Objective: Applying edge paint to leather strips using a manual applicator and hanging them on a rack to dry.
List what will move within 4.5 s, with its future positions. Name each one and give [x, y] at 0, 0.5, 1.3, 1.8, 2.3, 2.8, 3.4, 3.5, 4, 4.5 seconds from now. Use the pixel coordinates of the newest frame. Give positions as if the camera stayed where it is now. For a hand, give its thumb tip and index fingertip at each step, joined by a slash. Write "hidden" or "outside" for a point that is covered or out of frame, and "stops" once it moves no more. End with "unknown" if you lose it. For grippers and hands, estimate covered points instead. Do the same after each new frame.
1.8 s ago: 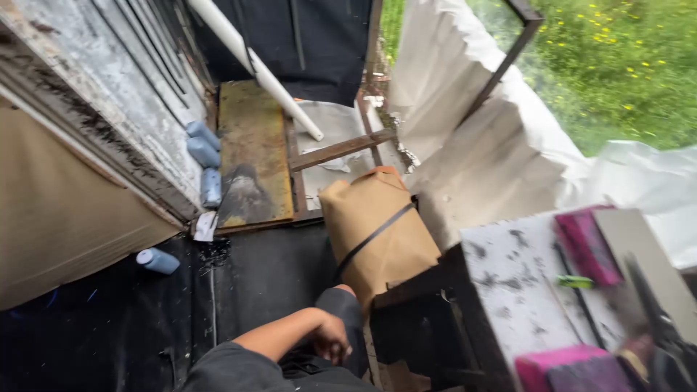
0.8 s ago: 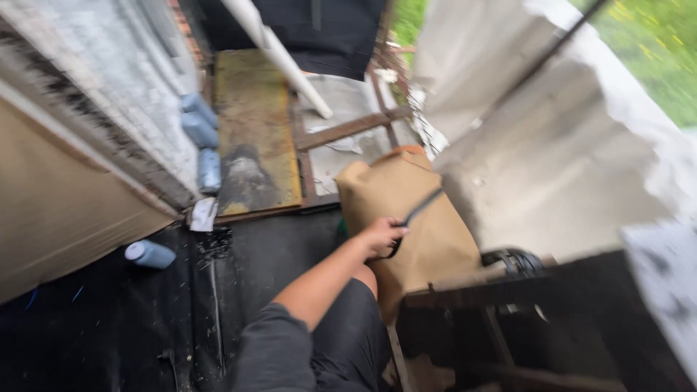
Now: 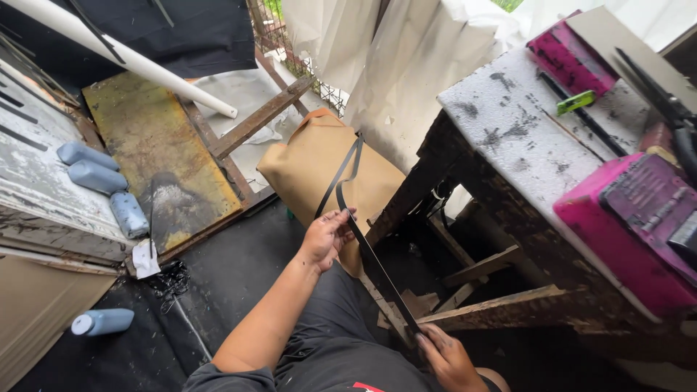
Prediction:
black leather strip: [367, 250] [391, 257] [368, 280] [483, 377] [590, 344] [586, 262] [547, 96] [540, 78] [522, 56] [595, 155]
left hand: [345, 212]/[354, 211] [328, 163]/[334, 158] [251, 153]/[254, 153] [447, 348]/[467, 327] [499, 293]/[514, 286] [482, 217]/[507, 208] [488, 69]/[495, 59] [479, 53]/[485, 43] [469, 35]/[472, 26] [536, 133]/[560, 115]

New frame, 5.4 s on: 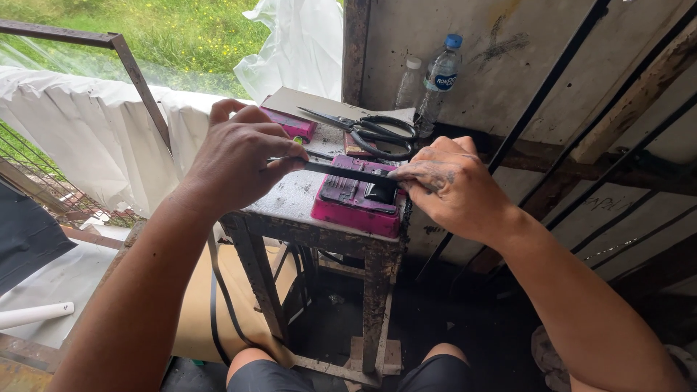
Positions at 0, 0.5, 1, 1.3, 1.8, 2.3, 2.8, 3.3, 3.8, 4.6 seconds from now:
black leather strip: [321, 168] [381, 179] [406, 184] [406, 183] [348, 178] [300, 167] [335, 173] [389, 184] [416, 186] [353, 171]
left hand: [302, 162]/[305, 155] [360, 174]/[356, 168] [389, 182]/[389, 172] [395, 183]/[394, 174] [328, 186]/[335, 172] [272, 162]/[272, 152] [310, 169]/[309, 162] [366, 183]/[366, 174] [393, 183]/[390, 175] [328, 177]/[324, 158]
right hand: [405, 182]/[396, 181] [465, 191]/[457, 188] [484, 199]/[477, 189] [431, 184]/[423, 184] [423, 172]/[395, 177] [400, 176]/[385, 181] [438, 187]/[426, 184] [492, 198]/[479, 193] [514, 201]/[498, 193] [432, 180]/[425, 178]

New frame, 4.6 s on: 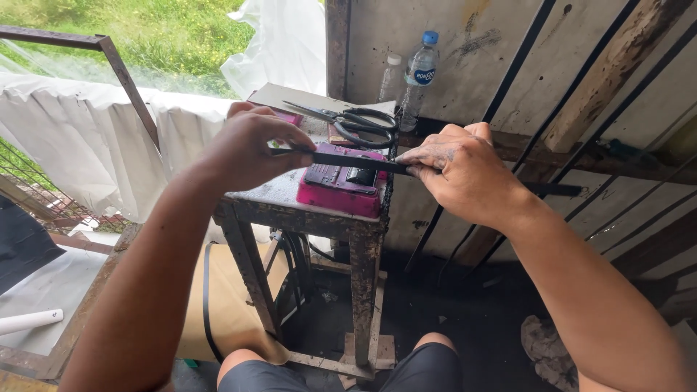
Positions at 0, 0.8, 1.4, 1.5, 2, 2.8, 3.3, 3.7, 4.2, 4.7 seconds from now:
black leather strip: [338, 160] [350, 165] [398, 176] [399, 177] [400, 179] [322, 157] [341, 163] [387, 173] [415, 179] [415, 181]
left hand: [313, 166]/[309, 148] [328, 161]/[328, 154] [370, 170]/[369, 165] [375, 172]/[373, 165] [390, 176]/[384, 165] [272, 148]/[271, 138] [295, 151]/[294, 144] [341, 165]/[339, 158] [371, 165]/[370, 160] [387, 170]/[382, 162]
right hand: [412, 166]/[406, 165] [430, 177]/[422, 172] [468, 187]/[457, 182] [469, 189]/[459, 184] [425, 176]/[409, 176] [391, 166]/[383, 167] [408, 170]/[404, 170] [456, 180]/[446, 174] [482, 196]/[470, 188] [460, 191]/[443, 182]

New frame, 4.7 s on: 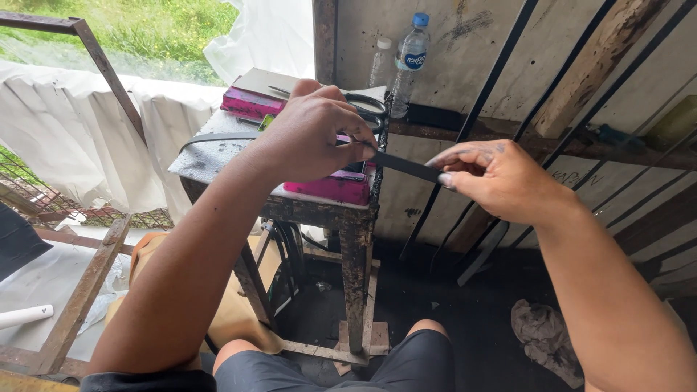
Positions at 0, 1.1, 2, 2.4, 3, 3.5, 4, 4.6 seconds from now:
black leather strip: [403, 166] [314, 142] [383, 158] [408, 161] [408, 163] [350, 151] [342, 149] [399, 161]
left hand: [374, 155]/[369, 146] [255, 134]/[253, 123] [329, 151]/[329, 145] [358, 154]/[356, 148] [383, 158]/[383, 147] [294, 138]/[295, 134] [289, 138]/[289, 132] [346, 154]/[345, 146]
right hand: [448, 176]/[431, 166] [381, 148]/[370, 145] [454, 164]/[441, 160] [476, 173]/[465, 163] [436, 160]/[418, 162] [412, 159]/[395, 155] [404, 154]/[387, 149] [461, 166]/[445, 162]

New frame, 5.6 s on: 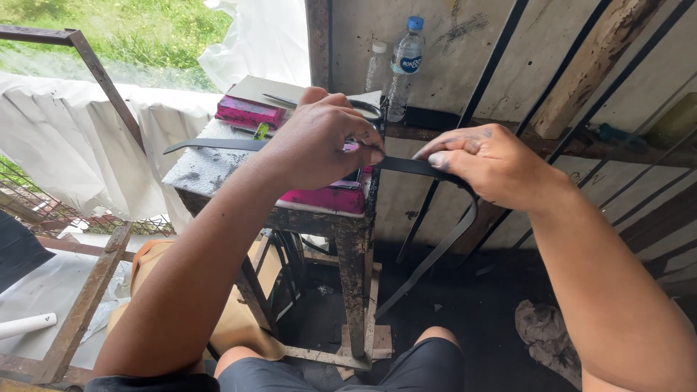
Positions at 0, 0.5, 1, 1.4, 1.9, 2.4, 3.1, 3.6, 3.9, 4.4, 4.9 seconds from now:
black leather strip: [412, 167] [360, 159] [335, 157] [361, 162] [415, 170] [434, 179] [392, 174] [353, 159] [346, 159] [392, 165] [427, 169]
left hand: [383, 157]/[375, 148] [299, 160]/[295, 145] [260, 150]/[260, 137] [286, 151]/[286, 142] [340, 162]/[339, 155] [356, 163]/[354, 152] [354, 172]/[349, 154] [265, 153]/[265, 138] [256, 148]/[256, 138] [306, 154]/[308, 149] [348, 160]/[348, 151]
right hand: [439, 159]/[421, 165] [409, 158]/[397, 160] [383, 159]/[375, 153] [413, 160]/[401, 157] [461, 176]/[452, 168] [474, 180]/[461, 178] [406, 171]/[395, 170] [387, 157]/[377, 156] [376, 156]/[370, 156] [420, 165]/[412, 158] [460, 173]/[451, 164]

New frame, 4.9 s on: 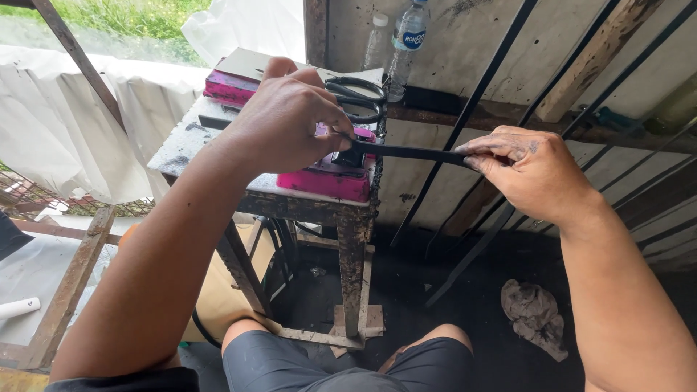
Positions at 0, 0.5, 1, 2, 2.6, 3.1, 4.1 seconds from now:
black leather strip: [436, 156] [448, 157] [411, 156] [399, 153] [448, 161] [446, 164] [405, 156]
left hand: [353, 145]/[352, 135] [376, 139]/[372, 129] [366, 144]/[364, 130] [311, 137]/[303, 126] [363, 145]/[360, 135] [388, 144]/[383, 135] [314, 132]/[311, 125]
right hand: [470, 160]/[460, 151] [475, 150]/[458, 152] [428, 155]/[414, 152] [430, 147]/[418, 145] [474, 165]/[463, 158] [465, 163]/[450, 163] [429, 158]/[418, 152]

